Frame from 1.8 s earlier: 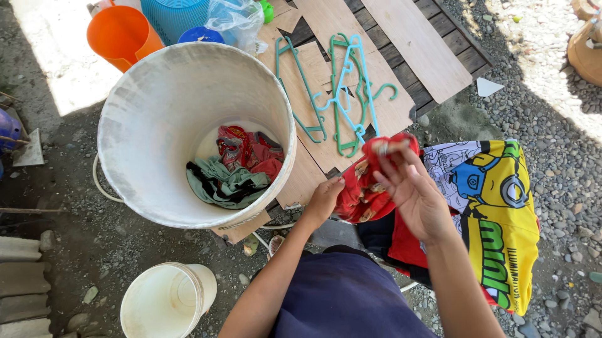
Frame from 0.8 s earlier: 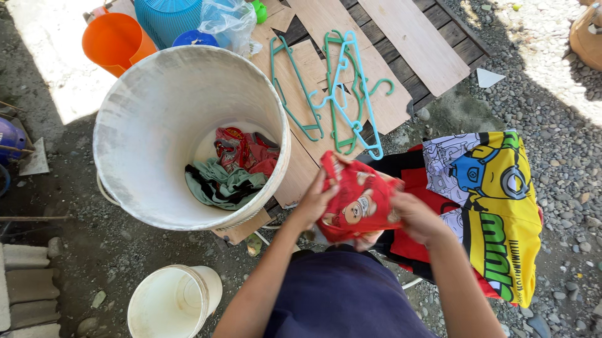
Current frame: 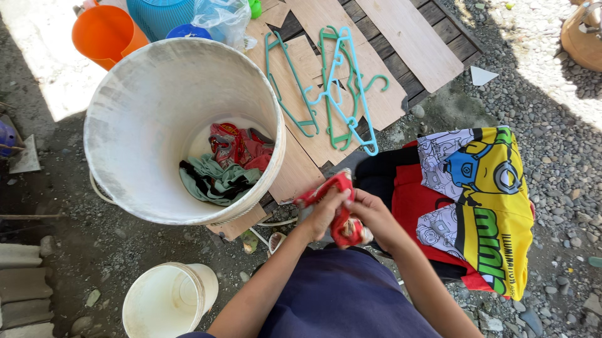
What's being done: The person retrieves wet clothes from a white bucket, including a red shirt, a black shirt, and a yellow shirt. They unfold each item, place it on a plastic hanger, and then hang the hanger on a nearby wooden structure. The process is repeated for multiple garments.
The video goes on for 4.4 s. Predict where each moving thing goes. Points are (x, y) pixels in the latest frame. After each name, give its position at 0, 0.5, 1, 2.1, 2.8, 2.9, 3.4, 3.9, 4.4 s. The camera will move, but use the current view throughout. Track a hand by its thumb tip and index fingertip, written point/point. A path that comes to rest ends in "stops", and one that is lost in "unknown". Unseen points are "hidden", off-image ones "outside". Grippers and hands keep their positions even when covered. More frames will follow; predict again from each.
red teddy-bear print shirt: (337, 207) (356, 200) (347, 229) (352, 206) (350, 202) (349, 209) (355, 209) (335, 186) (310, 165)
light blue plastic hanger: (345, 91) (345, 91) (345, 91) (345, 91) (345, 91) (345, 91) (345, 91) (345, 91) (342, 76)
left hand: (341, 187)/(350, 191) (305, 195)/(306, 192) (300, 209)/(301, 210) (314, 207)/(318, 188) (310, 206)/(314, 196) (302, 201)/(305, 194) (302, 199)/(303, 185) (333, 190)/(336, 180) (302, 171)/(302, 165)
right hand: (347, 202)/(338, 197) (402, 198)/(409, 176) (387, 246)/(369, 230) (393, 217)/(386, 198) (390, 211)/(387, 189) (388, 208)/(393, 194) (400, 214)/(392, 202) (348, 199)/(354, 188) (354, 147)/(359, 122)

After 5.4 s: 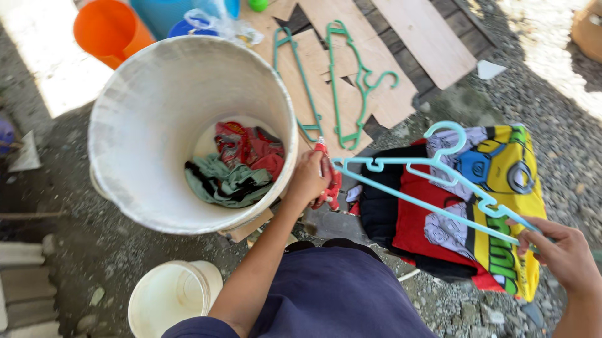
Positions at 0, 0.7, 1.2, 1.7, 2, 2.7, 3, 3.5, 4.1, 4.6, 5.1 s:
red teddy-bear print shirt: (328, 183) (346, 169) (356, 173) (400, 186) (438, 192) (443, 176) (439, 183) (441, 186) (449, 194) (489, 213) (496, 167)
light blue plastic hanger: (440, 186) (389, 183) (428, 187) (402, 173) (424, 174) (460, 156) (471, 159) (505, 158) (442, 163) (519, 183) (554, 180)
yellow Minions shirt on hanger: (489, 202) (489, 202) (489, 202) (489, 202) (489, 202) (489, 202) (489, 202) (489, 202) (489, 202) (472, 199) (500, 193)
left hand: (326, 172)/(323, 153) (382, 174)/(378, 168) (406, 164)/(400, 168) (396, 160)/(389, 160) (413, 173)/(403, 171) (389, 145)/(394, 130) (373, 147)/(371, 140) (375, 130)/(374, 127) (457, 160)/(450, 165) (514, 186)/(510, 193) (544, 188)/(553, 177)
right hand: (525, 233)/(512, 222) (448, 226)/(439, 219) (381, 189)/(375, 183) (459, 208)/(460, 202) (485, 214)/(495, 198) (491, 192)/(492, 184) (504, 194)/(502, 188) (532, 204)/(530, 195) (479, 205)/(469, 199) (517, 238)/(530, 242) (535, 231)/(534, 223)

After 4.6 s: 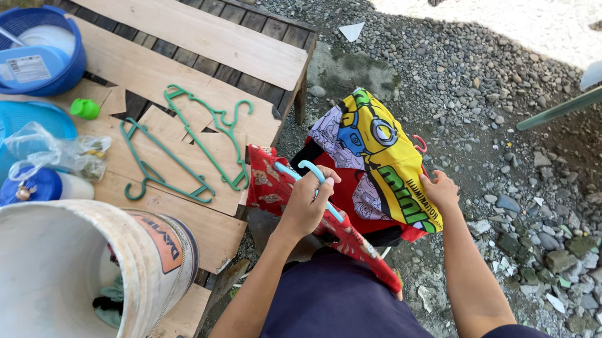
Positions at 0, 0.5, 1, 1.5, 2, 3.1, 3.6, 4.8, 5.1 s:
red teddy-bear print shirt: (325, 214) (311, 167) (330, 156) (341, 146) (328, 150) (348, 159) (350, 161) (310, 163) (308, 165)
light blue plastic hanger: (310, 188) (338, 166) (340, 148) (357, 142) (341, 147) (355, 149) (359, 158) (316, 161) (324, 160)
yellow Minions shirt on hanger: (378, 160) (373, 156) (360, 175) (374, 165) (347, 166) (349, 174) (351, 179) (315, 174) (323, 156)
red heart-print shirt on hanger: (346, 192) (346, 192) (346, 192) (393, 152) (363, 181) (361, 181) (363, 189) (329, 177) (331, 159)
black shirt on hanger: (309, 158) (309, 158) (309, 158) (309, 158) (309, 158) (352, 207) (352, 205) (326, 180) (330, 157)
red lettered shirt on hanger: hidden hidden hidden hidden hidden (401, 159) (367, 180) (347, 158) (342, 149)
left hand: (330, 179)/(335, 183) (358, 162)/(365, 145) (366, 153)/(369, 150) (384, 147)/(381, 123) (374, 145)/(368, 140) (387, 159)/(385, 152) (383, 168)/(378, 172) (342, 164)/(344, 153) (374, 192)/(374, 172)
right hand: (422, 177)/(436, 172) (403, 183)/(401, 174) (416, 169)/(418, 171) (416, 185)/(417, 177) (376, 202)/(365, 188) (383, 196)/(377, 197) (386, 182)/(380, 187) (340, 203)/(347, 170) (329, 193)/(330, 172)

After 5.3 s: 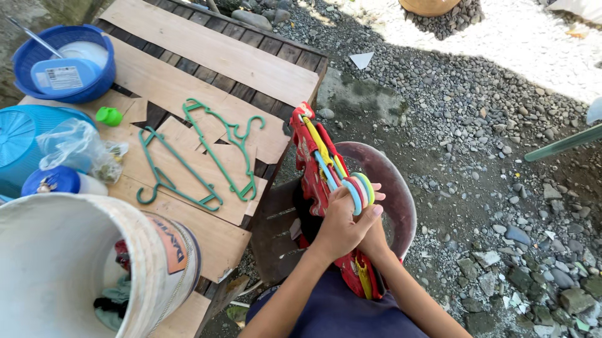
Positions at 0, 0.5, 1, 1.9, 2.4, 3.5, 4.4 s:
red teddy-bear print shirt: (317, 188) (303, 267) (239, 319) outside outside outside outside
light blue plastic hanger: (335, 184) (313, 236) (271, 318) outside outside outside outside
yellow Minions shirt on hanger: (334, 178) (300, 210) (252, 292) (299, 327) outside outside outside
red heart-print shirt on hanger: (341, 181) (319, 228) (278, 310) outside outside outside outside
black shirt on hanger: (345, 178) (313, 235) (258, 329) outside outside outside outside
red lettered shirt on hanger: (349, 176) (311, 225) (260, 316) outside outside outside outside
small pink cloth: hidden hidden (166, 253) (137, 259) hidden outside outside
left hand: (380, 209)/(381, 198) (93, 293)/(101, 266) (151, 248)/(149, 237) (132, 249)/(135, 246) unknown
right hand: (340, 214)/(340, 198) (316, 259)/(326, 249) (277, 333)/(280, 303) outside outside outside outside

